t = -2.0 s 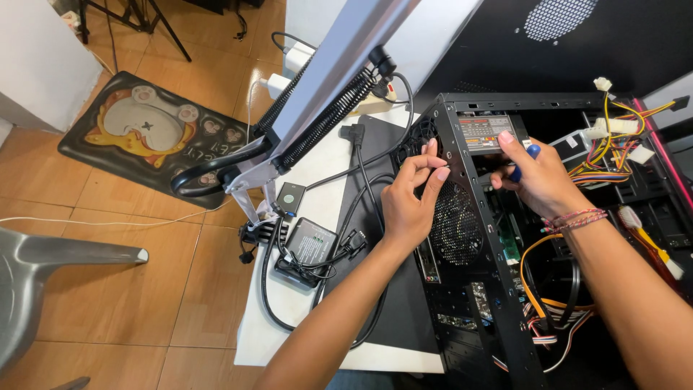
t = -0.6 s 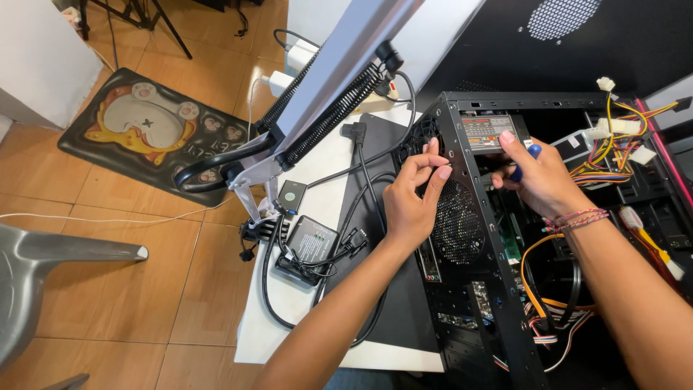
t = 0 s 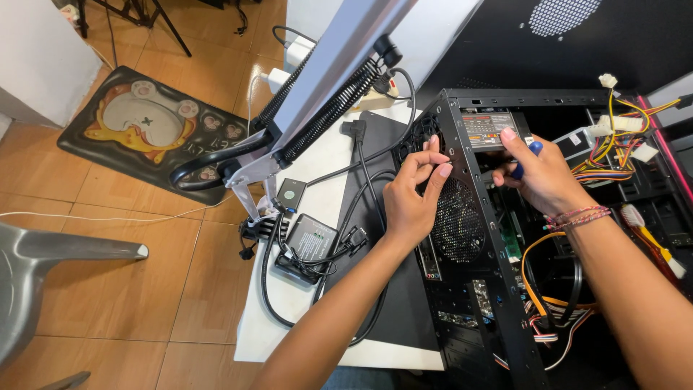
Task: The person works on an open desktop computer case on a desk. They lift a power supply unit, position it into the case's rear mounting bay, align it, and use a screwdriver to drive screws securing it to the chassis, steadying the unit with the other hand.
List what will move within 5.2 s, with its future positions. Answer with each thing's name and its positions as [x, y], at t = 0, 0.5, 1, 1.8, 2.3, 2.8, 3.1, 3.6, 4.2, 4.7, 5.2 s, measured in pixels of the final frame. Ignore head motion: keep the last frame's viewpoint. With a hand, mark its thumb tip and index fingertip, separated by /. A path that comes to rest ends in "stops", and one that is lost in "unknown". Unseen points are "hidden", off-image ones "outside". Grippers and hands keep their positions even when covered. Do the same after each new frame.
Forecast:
left hand: [446, 166]/[440, 162] [447, 166]/[440, 161] [443, 165]/[437, 160] [441, 156]/[435, 149] [445, 154]/[440, 148] [449, 155]/[444, 149] [450, 154]/[443, 149] [451, 154]/[444, 153] [452, 154]/[444, 150] stops

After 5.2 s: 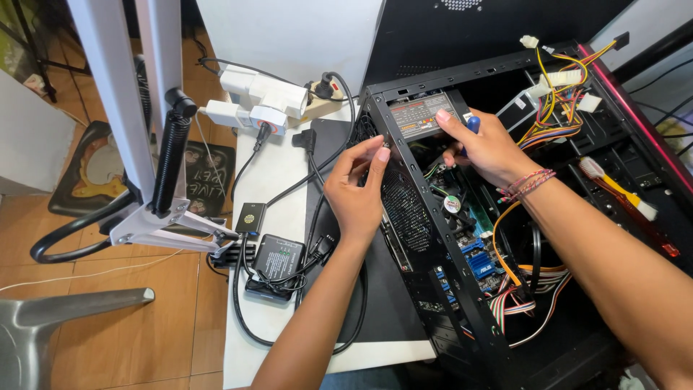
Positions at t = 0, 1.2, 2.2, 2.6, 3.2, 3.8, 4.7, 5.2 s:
left hand: [384, 151]/[379, 140] [383, 150]/[369, 134] [381, 151]/[356, 133] [382, 152]/[377, 149] [372, 150]/[363, 136] [380, 149]/[374, 144] stops

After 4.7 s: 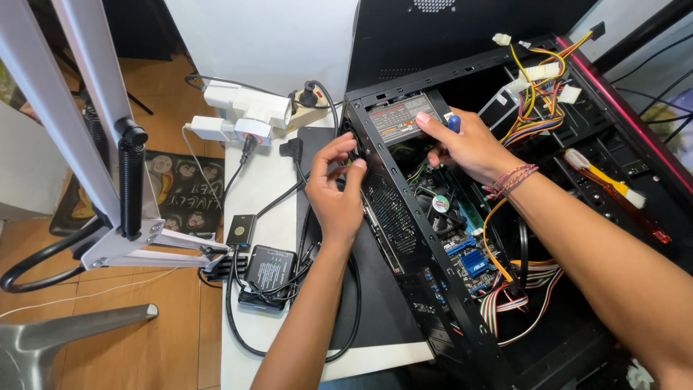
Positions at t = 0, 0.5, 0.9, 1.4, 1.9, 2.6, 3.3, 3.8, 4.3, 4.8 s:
blue-handled screwdriver: [453, 126] [452, 126] [452, 127] [452, 128] [451, 127] [451, 126] [463, 158] [474, 186] [507, 177] outside
left hand: [362, 156]/[354, 147] [363, 156]/[355, 150] [363, 158]/[363, 149] [366, 154]/[362, 151] [366, 155]/[362, 153] [350, 157]/[349, 152] [351, 165]/[348, 158] [397, 186]/[394, 180] [537, 183]/[540, 169] outside
right hand: [420, 117]/[417, 130] [419, 117]/[415, 129] [419, 117]/[415, 128] [420, 118]/[416, 132] [418, 119]/[415, 133] [418, 117]/[419, 132] [446, 109]/[462, 119] [474, 189]/[454, 178] [526, 194]/[499, 182] outside

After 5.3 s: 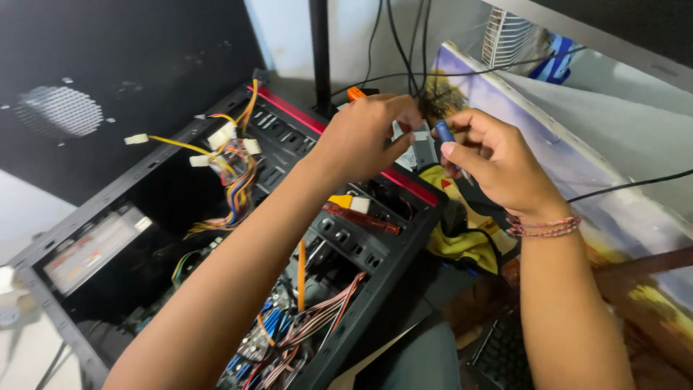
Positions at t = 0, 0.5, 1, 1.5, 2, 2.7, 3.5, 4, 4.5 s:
blue-handled screwdriver: [450, 145] [434, 117] [414, 119] [409, 123] [410, 122] [426, 106] [429, 130] [216, 190] [137, 204]
small metal screw: hidden hidden hidden hidden hidden [407, 122] [413, 170] [201, 257] [41, 326]
left hand: [410, 138]/[411, 126] [393, 141]/[391, 139] [397, 140]/[394, 142] [397, 141]/[394, 143] [397, 137]/[394, 140] [399, 141]/[391, 127] [386, 168]/[381, 163] [182, 270]/[191, 248] [14, 340]/[28, 325]
right hand: [444, 150]/[439, 134] [426, 123]/[424, 124] [409, 117]/[412, 111] [406, 119]/[409, 113] [407, 119]/[411, 113] [431, 100]/[428, 94] [437, 103]/[425, 114] [206, 199]/[213, 202] [107, 226]/[137, 221]

